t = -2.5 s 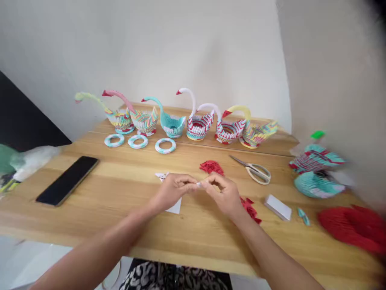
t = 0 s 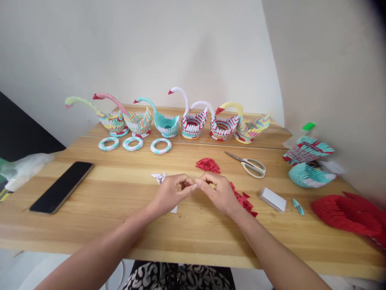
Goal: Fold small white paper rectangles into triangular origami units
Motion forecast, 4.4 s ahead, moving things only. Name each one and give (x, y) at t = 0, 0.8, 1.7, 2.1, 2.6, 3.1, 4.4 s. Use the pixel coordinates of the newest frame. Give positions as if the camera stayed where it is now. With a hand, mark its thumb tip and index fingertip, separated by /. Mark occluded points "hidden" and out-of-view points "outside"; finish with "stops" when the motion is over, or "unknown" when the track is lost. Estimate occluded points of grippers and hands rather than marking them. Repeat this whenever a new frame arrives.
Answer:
right hand: (196, 181)/(200, 190) (199, 178)/(201, 185) (201, 182)/(197, 182) (201, 183)/(197, 183) (202, 187)/(195, 185) (205, 187)/(194, 186) (203, 188)/(193, 189)

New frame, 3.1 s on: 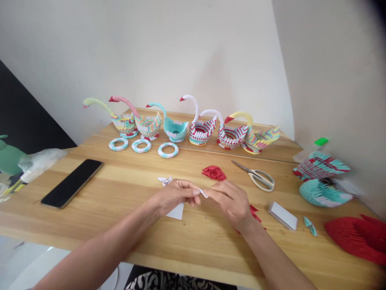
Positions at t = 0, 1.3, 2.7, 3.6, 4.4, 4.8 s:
small folded white paper: (204, 193) (203, 195) (203, 189) (203, 184) stops
left hand: (202, 192)/(202, 196) (202, 194)/(200, 197) (201, 191)/(199, 198) (199, 184)/(197, 193) (201, 186)/(199, 187) (199, 187)/(199, 180)
right hand: (214, 195)/(203, 194) (212, 197)/(202, 197) (206, 190)/(207, 196) (208, 187)/(209, 194) (207, 187)/(204, 183) (206, 187)/(202, 183)

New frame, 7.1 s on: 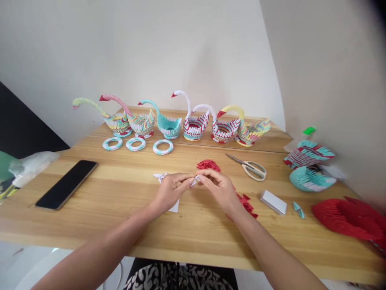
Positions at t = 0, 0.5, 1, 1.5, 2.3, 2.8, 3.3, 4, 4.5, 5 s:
left hand: (195, 180)/(199, 179) (195, 180)/(199, 179) (196, 181)/(197, 179) (194, 180)/(195, 186) (196, 187)/(199, 179) (193, 185)/(201, 174) (189, 180)/(193, 165) (191, 183)/(197, 168) stops
right hand: (201, 177)/(196, 175) (200, 178)/(196, 175) (200, 178)/(196, 177) (200, 179)/(196, 177) (199, 179)/(199, 179) (199, 180)/(198, 180) (201, 176)/(197, 173) (198, 183)/(195, 183) (197, 180)/(195, 179) (198, 179)/(194, 175)

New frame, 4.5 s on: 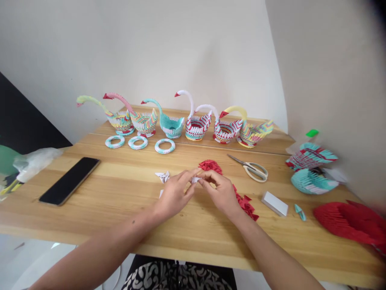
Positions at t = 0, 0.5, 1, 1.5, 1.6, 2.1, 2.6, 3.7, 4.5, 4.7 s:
left hand: (193, 183)/(200, 170) (193, 182)/(198, 168) (193, 176)/(193, 160) (196, 179)/(201, 180) (195, 179)/(199, 183) (194, 179)/(194, 186) (193, 177)/(194, 185) (199, 183)/(196, 181) stops
right hand: (199, 180)/(197, 179) (200, 179)/(196, 175) (204, 177)/(201, 166) (201, 180)/(195, 171) (200, 181)/(196, 172) (200, 178)/(196, 177) (199, 179)/(198, 180) (199, 179)/(200, 182) (199, 178)/(198, 179) (198, 179)/(198, 179)

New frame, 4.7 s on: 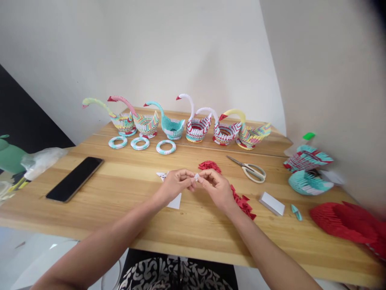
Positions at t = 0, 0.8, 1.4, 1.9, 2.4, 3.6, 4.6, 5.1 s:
small folded white paper: (197, 177) (198, 180) (197, 181) (199, 181) (197, 178) (187, 168) (189, 173) (189, 173)
cream-handled scissors: (247, 168) (247, 168) (247, 168) (247, 168) (247, 168) (239, 177) (218, 202) (218, 202)
left hand: (199, 179)/(196, 179) (196, 183)/(199, 174) (195, 182)/(196, 184) (200, 181)/(198, 183) (198, 177)/(203, 182) (185, 167)/(188, 166) (185, 170)/(191, 169) (186, 170)/(191, 169)
right hand: (198, 178)/(198, 178) (199, 181)/(198, 182) (201, 182)/(198, 183) (204, 181)/(200, 183) (202, 181)/(198, 181) (248, 186)/(239, 170) (227, 210)/(216, 193) (227, 209)/(216, 194)

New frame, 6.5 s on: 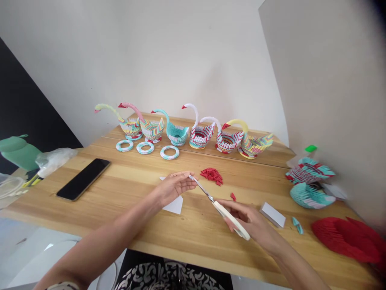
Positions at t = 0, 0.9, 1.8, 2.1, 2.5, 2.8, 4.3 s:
small folded white paper: (191, 177) (191, 177) (188, 173) (192, 177) (195, 180) (196, 182) (204, 189)
cream-handled scissors: (221, 209) (219, 208) (251, 171) (253, 177) stops
left hand: (190, 174)/(194, 174) (189, 175)/(194, 175) (186, 171)/(189, 171) (190, 173)/(193, 175) (195, 179)/(199, 178) (197, 182)/(200, 181) (199, 189)/(201, 192)
right hand: (223, 218)/(214, 204) (222, 215)/(212, 204) (254, 179)/(253, 169) (244, 177)/(239, 173) (198, 184)/(196, 182) (202, 183)/(199, 185) (208, 192)/(203, 191)

